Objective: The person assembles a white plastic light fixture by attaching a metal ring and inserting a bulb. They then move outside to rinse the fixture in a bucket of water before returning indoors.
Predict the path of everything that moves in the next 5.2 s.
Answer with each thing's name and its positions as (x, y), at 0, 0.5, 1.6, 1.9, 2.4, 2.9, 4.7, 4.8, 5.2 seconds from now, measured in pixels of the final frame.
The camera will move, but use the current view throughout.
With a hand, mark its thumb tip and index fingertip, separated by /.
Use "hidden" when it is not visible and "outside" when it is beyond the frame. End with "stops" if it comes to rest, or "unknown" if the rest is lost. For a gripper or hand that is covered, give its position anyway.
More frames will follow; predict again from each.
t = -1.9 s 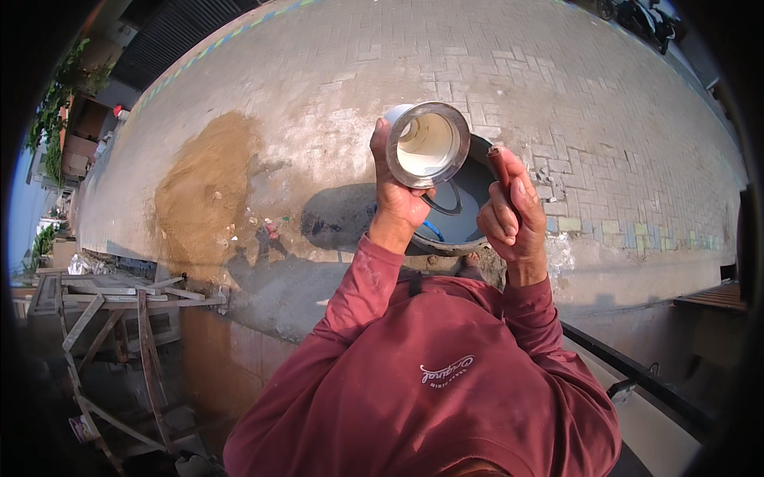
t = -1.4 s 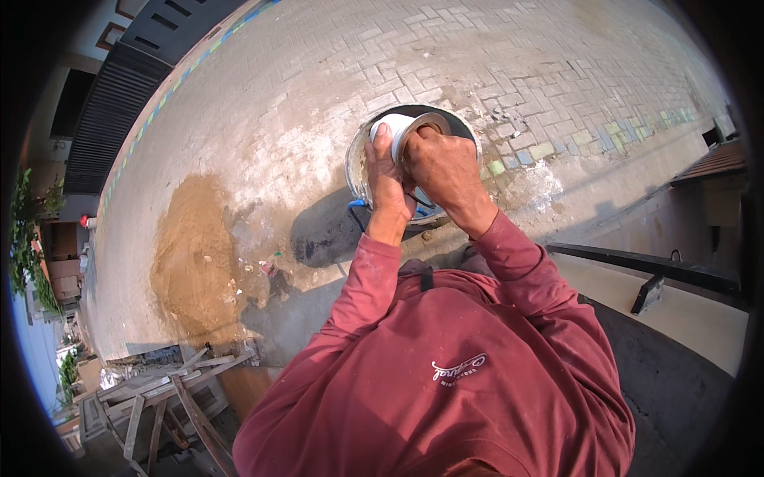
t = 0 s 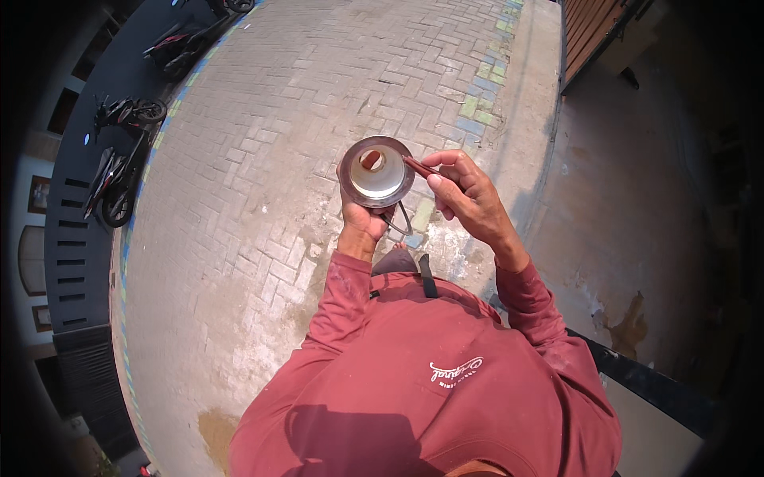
white light fixture with metal rim: (376, 172) (503, 89) (666, 88) (691, 91) (718, 125) hidden hidden hidden hidden
black gasket ring: (398, 217) (517, 117) (675, 106) (686, 93) hidden hidden hidden hidden hidden
left hand: (339, 161)/(370, 156) (479, 61)/(499, 68) (657, 64)/(670, 83) (689, 76)/(694, 95) unknown
right hand: (433, 177)/(425, 165) (498, 115)/(504, 98) (662, 94)/(665, 87) (688, 104)/(690, 101) (714, 128)/(716, 128) unknown

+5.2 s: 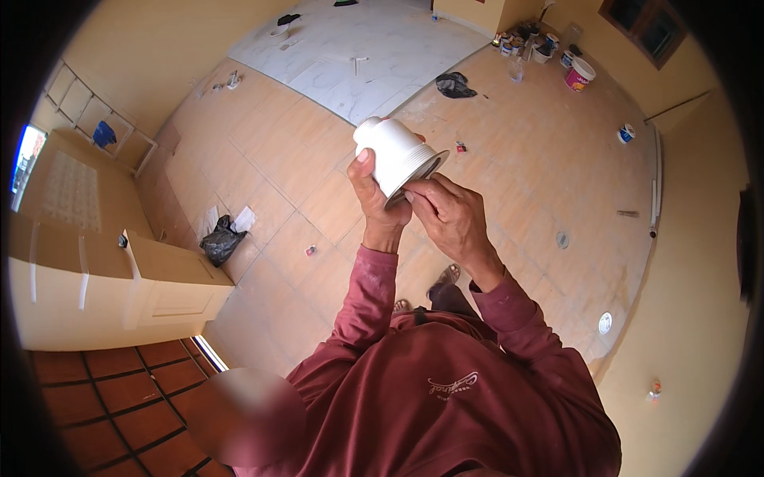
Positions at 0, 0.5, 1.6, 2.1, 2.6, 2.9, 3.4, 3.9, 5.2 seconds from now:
white light fixture with metal rim: (398, 159) (392, 51) outside outside outside outside outside outside outside
left hand: (357, 150)/(394, 123) (367, 42)/(386, 41) outside outside outside outside outside outside outside
right hand: (410, 197)/(410, 189) (398, 64)/(397, 71) outside outside outside outside outside outside outside

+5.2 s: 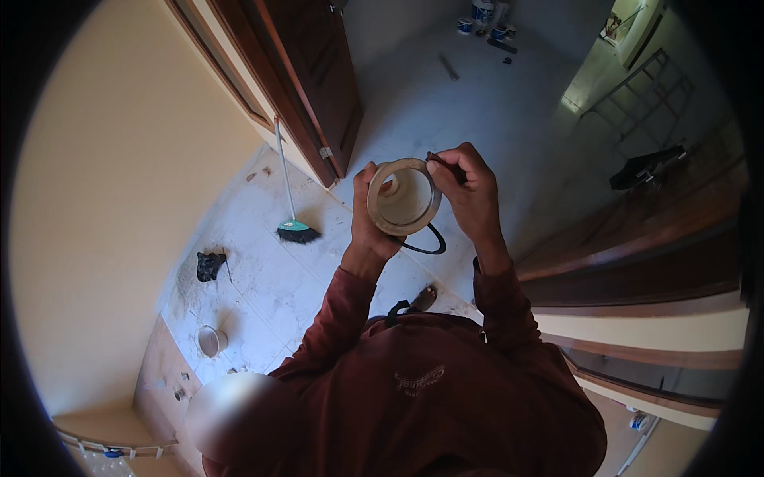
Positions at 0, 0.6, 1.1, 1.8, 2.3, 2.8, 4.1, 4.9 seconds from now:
white light fixture with metal rim: (403, 197) (461, 68) (491, 23) (544, 23) (572, 28) (583, 27) (597, 23) (616, 30)
folded brown sandpaper strip: (449, 167) (489, 43) (515, 20) (561, 19) (583, 27) (594, 29) (606, 23) (621, 31)
black gasket ring: (424, 238) (471, 98) (496, 41) (545, 34) (570, 34) (582, 32) (598, 27) (608, 23)
left hand: (361, 162)/(409, 166) (429, 51)/(458, 52) (473, 7)/(491, 13) (534, 8)/(540, 15) (573, 26)/(574, 26) (577, 18)/(583, 24) (593, 17)/(597, 21) (614, 30)/(613, 28)
right hand: (433, 167)/(436, 164) (476, 38)/(479, 38) (508, 16)/(511, 15) (556, 16)/(557, 18) (578, 24)/(580, 26) (592, 25)/(592, 28) (604, 21)/(605, 22) (619, 29)/(618, 31)

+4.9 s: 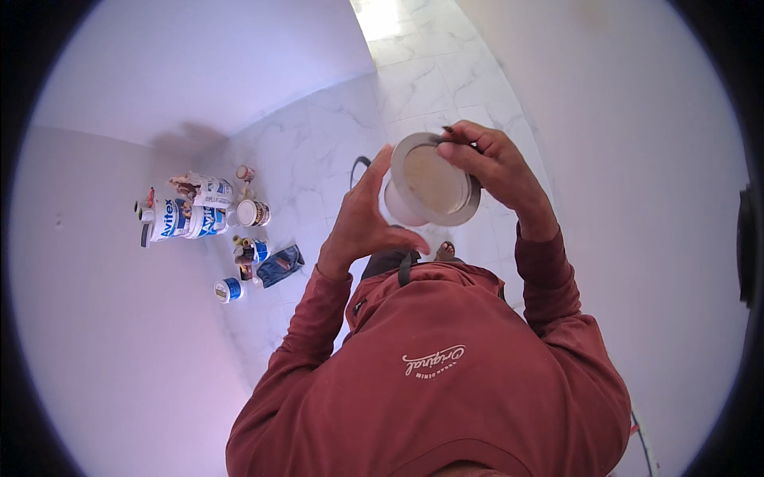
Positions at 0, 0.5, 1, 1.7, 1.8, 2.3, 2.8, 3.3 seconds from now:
white light fixture with metal rim: (431, 180) (391, 46) outside outside outside outside outside outside
folded brown sandpaper strip: (460, 137) (450, 20) outside outside outside hidden hidden hidden
black gasket ring: (361, 171) hidden hidden outside outside outside outside outside
left hand: (429, 245)/(399, 156) (389, 61)/(403, 44) (409, 2)/outside outside outside outside outside outside
right hand: (445, 144)/(439, 148) (433, 2)/(422, 3) outside outside outside outside outside outside

